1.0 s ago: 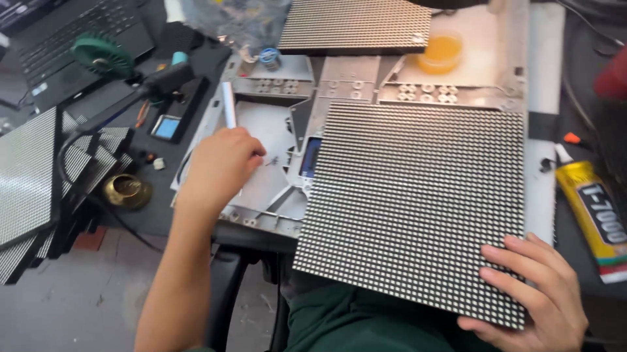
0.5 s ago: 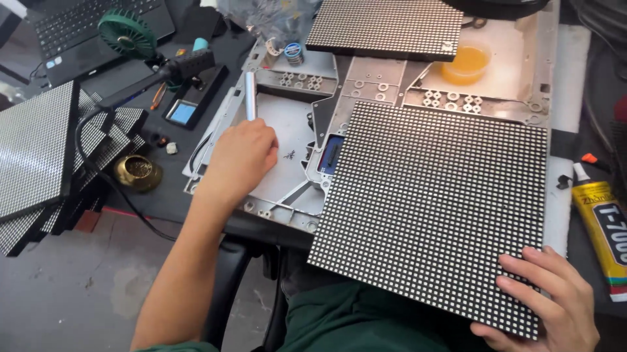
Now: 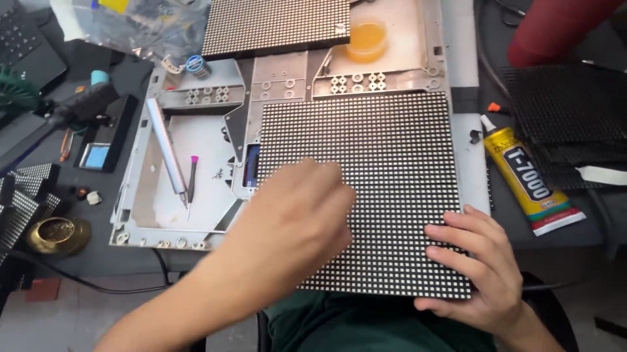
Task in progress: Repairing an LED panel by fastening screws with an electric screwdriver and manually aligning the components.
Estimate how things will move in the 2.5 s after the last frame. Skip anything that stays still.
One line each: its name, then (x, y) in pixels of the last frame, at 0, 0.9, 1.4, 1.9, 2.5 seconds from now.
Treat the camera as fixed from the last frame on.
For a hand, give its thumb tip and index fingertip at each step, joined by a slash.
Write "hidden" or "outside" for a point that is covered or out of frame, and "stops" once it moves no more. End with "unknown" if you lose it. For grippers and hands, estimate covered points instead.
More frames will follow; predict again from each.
left hand: (338, 216)/(328, 215) (374, 223)/(381, 231) (378, 228)/(381, 236) (238, 163)/(240, 158) (197, 174)/(195, 180)
right hand: (420, 306)/(433, 252) (429, 305)/(439, 254) (427, 305)/(438, 255) (418, 305)/(432, 251) (406, 293)/(418, 246)

